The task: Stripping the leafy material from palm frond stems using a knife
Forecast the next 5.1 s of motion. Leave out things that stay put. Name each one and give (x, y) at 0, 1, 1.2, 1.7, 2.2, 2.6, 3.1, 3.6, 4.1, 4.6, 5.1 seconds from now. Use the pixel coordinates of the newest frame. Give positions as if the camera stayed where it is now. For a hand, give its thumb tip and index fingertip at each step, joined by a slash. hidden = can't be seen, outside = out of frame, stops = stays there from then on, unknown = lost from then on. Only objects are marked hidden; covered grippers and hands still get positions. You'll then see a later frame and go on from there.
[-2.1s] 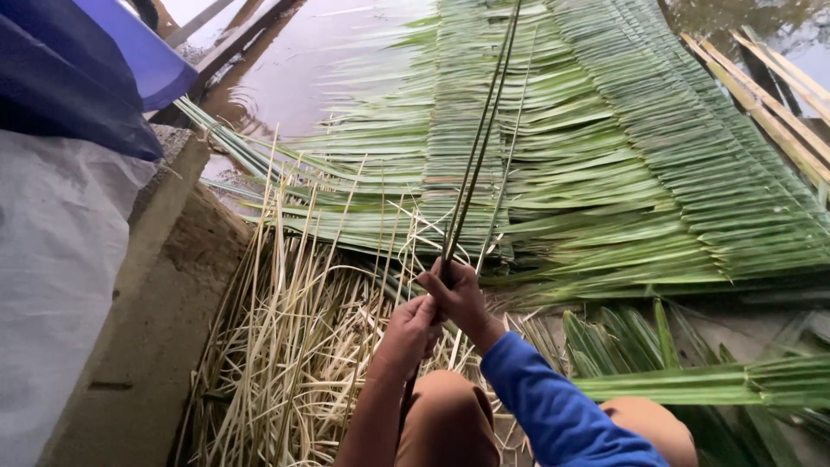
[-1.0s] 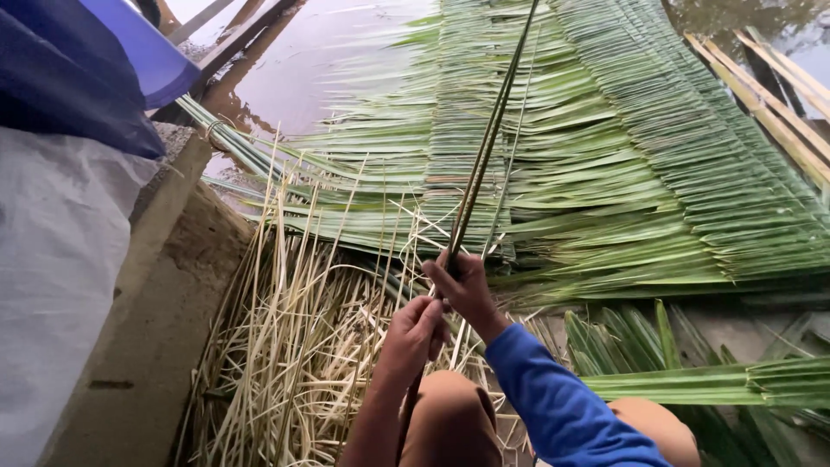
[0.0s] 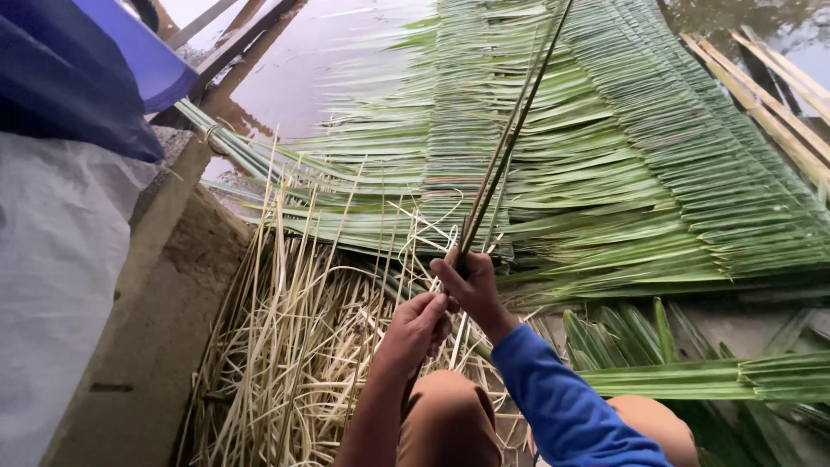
knife with dark wooden handle: (462, 263) (463, 249) (454, 260) (468, 233) (466, 245) (473, 246) (479, 211) (450, 251) (447, 256) (450, 250) (446, 266)
long dark green palm stem: (482, 201) (482, 193) (474, 197) (485, 190) (483, 201) (479, 219) (475, 220) (458, 239) (450, 240) (446, 262) (449, 256)
left hand: (442, 295)/(452, 309) (441, 301)/(450, 320) (436, 286)/(447, 306) (431, 317)/(438, 335) (440, 303)/(446, 325) (448, 291)/(461, 309) (419, 365)/(430, 384) (431, 329)/(443, 347) (433, 303)/(449, 318) (421, 384)/(431, 400) (429, 355)/(439, 376)
right hand: (434, 264)/(447, 282) (435, 262)/(449, 274) (432, 265)/(445, 289) (446, 236)/(453, 252) (443, 252)/(451, 264) (454, 241)/(467, 266) (461, 220)/(471, 240) (438, 268)/(453, 279) (431, 266)/(448, 283) (441, 252)/(448, 273) (441, 269)/(448, 287)

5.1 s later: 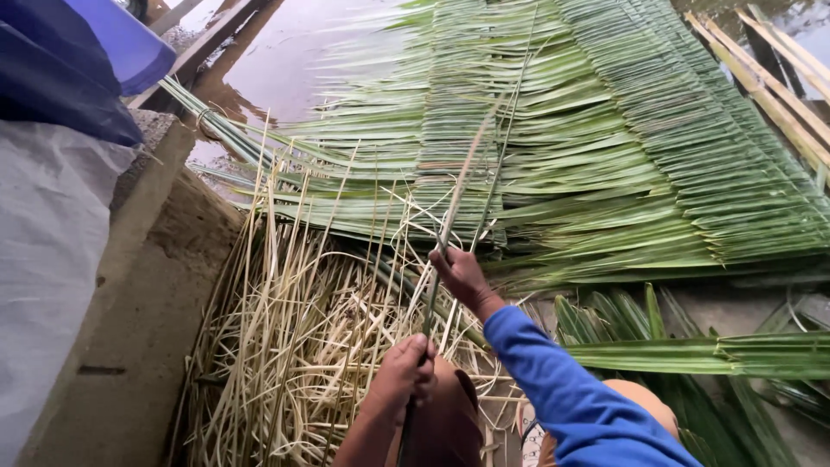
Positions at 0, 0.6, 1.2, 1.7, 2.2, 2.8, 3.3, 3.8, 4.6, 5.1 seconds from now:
knife with dark wooden handle: (441, 250) (421, 274) (440, 259) (414, 286) (417, 328) (576, 358) (633, 385) (621, 415) (610, 373) (601, 389)
long dark green palm stem: (444, 240) (424, 251) (435, 277) (415, 264) (438, 215) (447, 245) (415, 259) (472, 248) (487, 228) (450, 262)
left hand: (422, 338)/(431, 359) (416, 312)/(423, 326) (421, 367)/(426, 368) (416, 331)/(428, 328) (403, 328)/(404, 324) (414, 361)/(415, 354) (399, 384)/(404, 378) (441, 364)/(439, 361) (457, 342)/(457, 339) (408, 375)/(411, 383)
right hand: (435, 253)/(442, 271) (417, 285)/(419, 298) (439, 259)/(446, 291) (414, 297)/(424, 321) (418, 339)/(443, 369) (550, 341)/(554, 365) (610, 359)/(600, 392) (593, 392)/(590, 421) (572, 383)/(574, 395) (561, 387)/(568, 415)

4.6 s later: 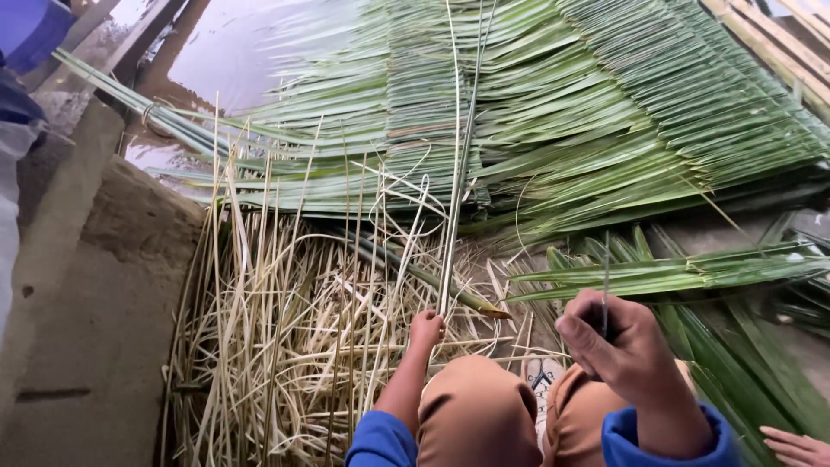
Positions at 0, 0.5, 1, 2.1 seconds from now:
knife with dark wooden handle: (604, 309) (598, 328) (564, 313) (432, 318)
long dark green palm stem: (454, 195) (420, 235) (411, 247) (401, 290)
left hand: (440, 318)/(440, 315) (394, 360)/(398, 368) (366, 374)/(368, 371) (376, 413)/(375, 403)
right hand: (565, 328)/(569, 340) (554, 333)/(566, 364) (558, 308)/(541, 326) (408, 290)/(403, 281)

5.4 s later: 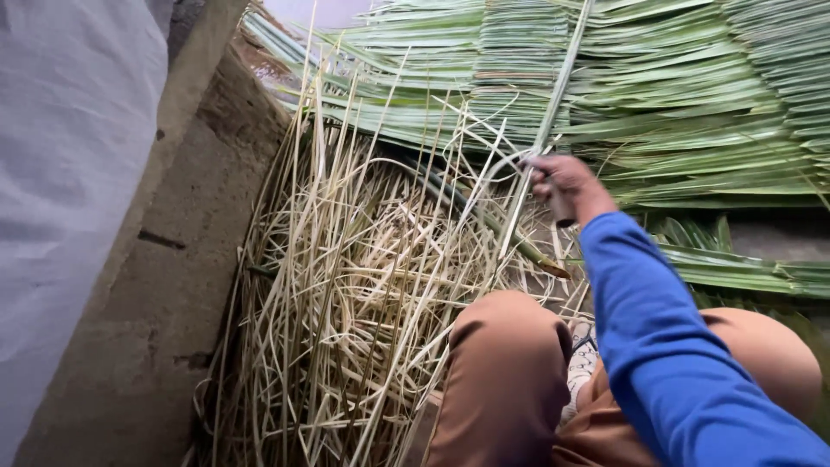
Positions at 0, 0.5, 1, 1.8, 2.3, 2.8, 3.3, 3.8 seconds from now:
knife with dark wooden handle: (551, 191) (504, 241) (486, 261) (582, 141) hidden hidden hidden hidden
long dark green palm stem: (516, 214) (466, 234) (469, 233) (507, 218) (449, 345) (429, 271) (437, 240) (478, 208)
right hand: (533, 159)/(537, 162) (490, 212)/(483, 215) (475, 241)/(467, 244) (562, 104)/(543, 113) unknown

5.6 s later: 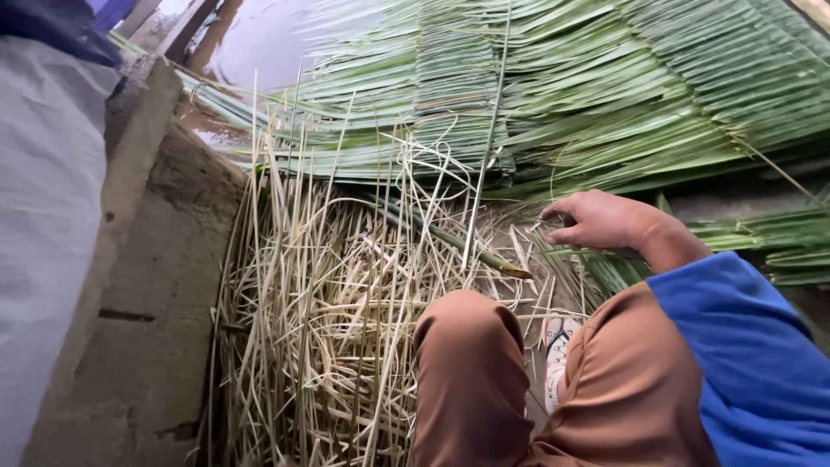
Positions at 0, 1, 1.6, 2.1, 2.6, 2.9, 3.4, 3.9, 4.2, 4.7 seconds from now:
knife with dark wooden handle: hidden hidden (574, 191) (562, 192) (528, 215) (542, 215) (542, 194) (573, 218) (591, 232) (593, 178)
long pale green palm stem strip: (494, 117) (494, 117) (513, 95) (516, 104) (448, 143) (477, 135) (500, 159) (473, 141) (455, 133) (508, 108)
left hand: (299, 417)/(305, 401) (488, 271)/(469, 252) (475, 268)/(470, 259) (454, 260)/(459, 268) (434, 237)/(451, 239) (482, 227)/(494, 233) (472, 170)/(491, 184) (473, 126)/(478, 132) (448, 124)/(462, 129) (492, 77)/(520, 72)
right hand: (555, 238)/(552, 225) (572, 233)/(566, 223) (560, 213)/(550, 195) (558, 203)/(550, 205) (518, 211)/(515, 220) (513, 189)/(522, 191) (508, 181)/(512, 168) (556, 153)/(540, 175) (586, 197)/(571, 226) (596, 170)/(584, 178)

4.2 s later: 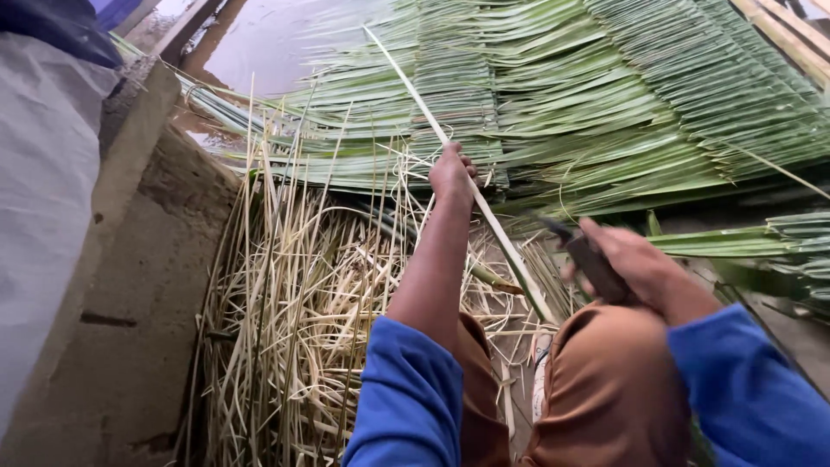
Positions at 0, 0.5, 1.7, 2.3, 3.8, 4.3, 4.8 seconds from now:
knife with dark wooden handle: (584, 256) (586, 204) (507, 193) (490, 237) (550, 301) (549, 294) (553, 291)
long pale green palm stem strip: (451, 153) (503, 132) (498, 155) (481, 165) (513, 166) (504, 173) (474, 162)
left hand: (444, 144)/(458, 148) (488, 103)/(516, 99) (491, 137)/(508, 140) (470, 143)/(488, 145) (511, 136)/(519, 143) (470, 217)/(477, 230) (431, 248)/(435, 256)
right hand: (579, 221)/(564, 249) (588, 196)/(577, 204) (518, 195)/(539, 216) (504, 236)/(523, 252) (514, 283)/(526, 254) (516, 259)/(520, 254) (553, 244)/(531, 250)

